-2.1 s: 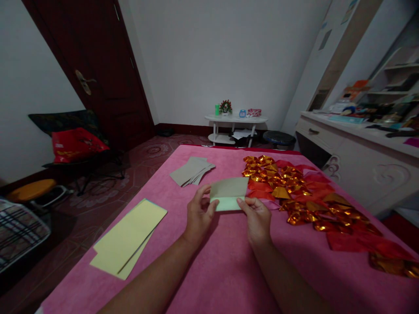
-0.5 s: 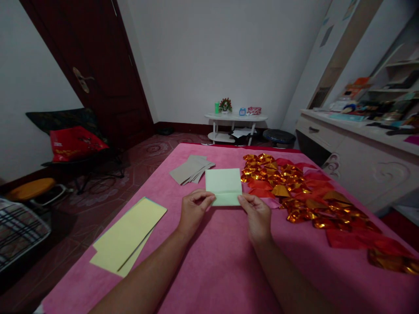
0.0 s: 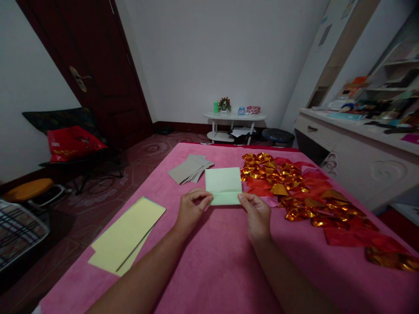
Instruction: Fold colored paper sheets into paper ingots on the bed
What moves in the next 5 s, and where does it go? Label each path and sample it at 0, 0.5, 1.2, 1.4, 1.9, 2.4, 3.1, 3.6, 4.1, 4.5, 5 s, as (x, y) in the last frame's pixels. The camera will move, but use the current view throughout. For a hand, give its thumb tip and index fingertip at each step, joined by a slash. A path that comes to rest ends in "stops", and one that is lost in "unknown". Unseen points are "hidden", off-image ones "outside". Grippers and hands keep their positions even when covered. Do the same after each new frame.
light green paper sheet: (223, 186) (223, 187) (220, 200) (217, 201) (218, 197) (219, 199) (220, 197) (217, 200) stops
left hand: (211, 197)/(213, 199) (212, 197)/(212, 199) (209, 202)/(207, 204) (207, 205)/(205, 207) (207, 204)/(209, 200) (210, 209)/(215, 210) unknown
right hand: (240, 195)/(241, 194) (241, 195)/(240, 194) (235, 199)/(236, 202) (232, 201)/(234, 204) (232, 203)/(232, 195) (234, 205)/(228, 205) (193, 223)/(206, 192) (217, 222)/(225, 202) (222, 224)/(221, 203) (221, 220)/(224, 201) (215, 227)/(225, 203)

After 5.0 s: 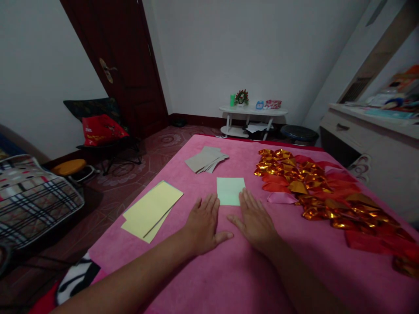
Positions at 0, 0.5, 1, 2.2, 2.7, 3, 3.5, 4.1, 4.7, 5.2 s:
light green paper sheet: (231, 191) (230, 187) (233, 190) (230, 191) (228, 193) (229, 181) (226, 186) stops
left hand: (233, 235)/(222, 202) (258, 228)/(249, 193) (229, 205)/(229, 189) (228, 198)/(225, 200) (217, 184)/(213, 193) (214, 181)/(221, 192) (221, 186)/(221, 191) (214, 181)/(217, 187) (212, 179)/(216, 187) (214, 181)/(217, 192)
right hand: (229, 215)/(239, 194) (238, 213)/(238, 194) (247, 205)/(238, 194) (237, 200)/(232, 202) (246, 197)/(241, 198) (248, 196)/(243, 188) (242, 198)/(241, 186) (239, 202)/(236, 202) (240, 203)/(237, 203) (240, 200)/(241, 202)

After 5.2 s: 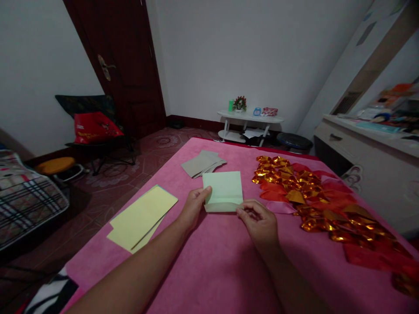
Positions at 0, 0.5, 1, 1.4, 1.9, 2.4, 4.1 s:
light green paper sheet: (223, 191) (230, 186) (233, 195) stops
left hand: (211, 188)/(214, 199) (222, 198)/(221, 189) (225, 206)/(224, 193) (225, 207)/(220, 184) (225, 206)/(219, 184) (225, 206)/(220, 185) (216, 190)/(221, 185)
right hand: (239, 209)/(240, 212) (241, 206)/(243, 206) (256, 202)/(245, 194) stops

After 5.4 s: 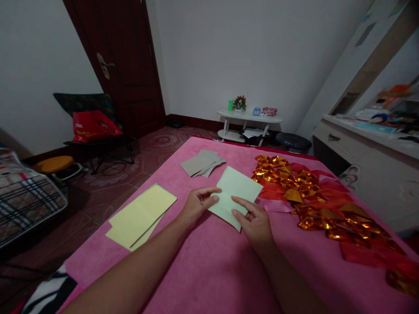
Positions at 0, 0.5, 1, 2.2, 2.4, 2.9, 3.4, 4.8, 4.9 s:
light green paper sheet: (234, 196) (235, 194) (223, 188) (231, 241) (236, 248) (234, 216) (231, 214) (224, 202) (224, 200)
left hand: (220, 197)/(220, 191) (222, 199)/(225, 196) (203, 180)/(214, 190) (227, 227)/(238, 209) (229, 234)/(240, 212) (224, 208)/(226, 195) (226, 208)/(227, 205) (210, 185)/(213, 195) (211, 183)/(215, 191)
right hand: (233, 209)/(232, 198) (251, 198)/(239, 194) (249, 200)/(236, 196) (245, 203)/(230, 202) (241, 206)/(225, 205) (243, 202)/(243, 195) (247, 203)/(247, 201) (244, 202)/(243, 196) (248, 202)/(249, 191)

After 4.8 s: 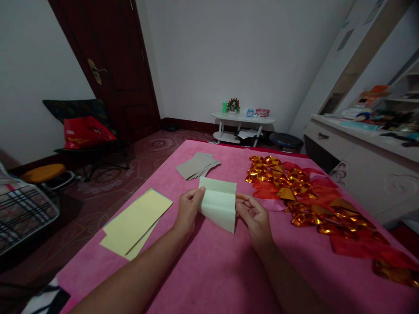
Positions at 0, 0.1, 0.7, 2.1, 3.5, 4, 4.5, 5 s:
light green paper sheet: (218, 203) (218, 201) (220, 211) (225, 209) (224, 216) (220, 220) (222, 219) (226, 199)
left hand: (204, 188)/(208, 197) (205, 186)/(209, 193) (210, 191)/(208, 203) (224, 212)/(221, 197) (218, 206)/(210, 183) (217, 207)/(217, 209) (219, 202)/(216, 194) (221, 205)/(218, 201)
right hand: (237, 202)/(236, 197) (241, 202)/(242, 192) (239, 205)/(232, 198) (231, 213)/(232, 197) (239, 205)/(241, 192) (237, 203)/(231, 200) (229, 210)/(227, 210) (225, 210)/(227, 210)

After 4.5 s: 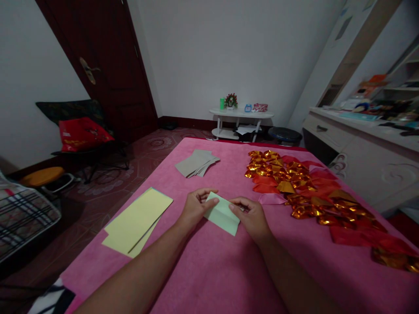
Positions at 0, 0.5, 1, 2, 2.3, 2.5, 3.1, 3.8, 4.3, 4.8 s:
light green paper sheet: (223, 214) (226, 195) (226, 194) (229, 192) (227, 192) (222, 191) (223, 194) (223, 194) (225, 193) (228, 192)
left hand: (219, 197)/(216, 190) (221, 200)/(218, 196) (219, 198)/(208, 178) (227, 205)/(210, 180) (228, 205)/(212, 179) (223, 204)/(208, 177) (223, 205)/(209, 178) (221, 204)/(208, 177) (219, 202)/(218, 191) (226, 220)/(229, 198)
right hand: (229, 205)/(227, 205) (225, 206)/(227, 205) (239, 196)/(244, 190) (229, 203)/(233, 194) (234, 199)/(239, 190) (240, 196)/(245, 188) (239, 197)/(244, 189) (238, 198)/(241, 193) (236, 203)/(237, 202) (235, 211)/(237, 209)

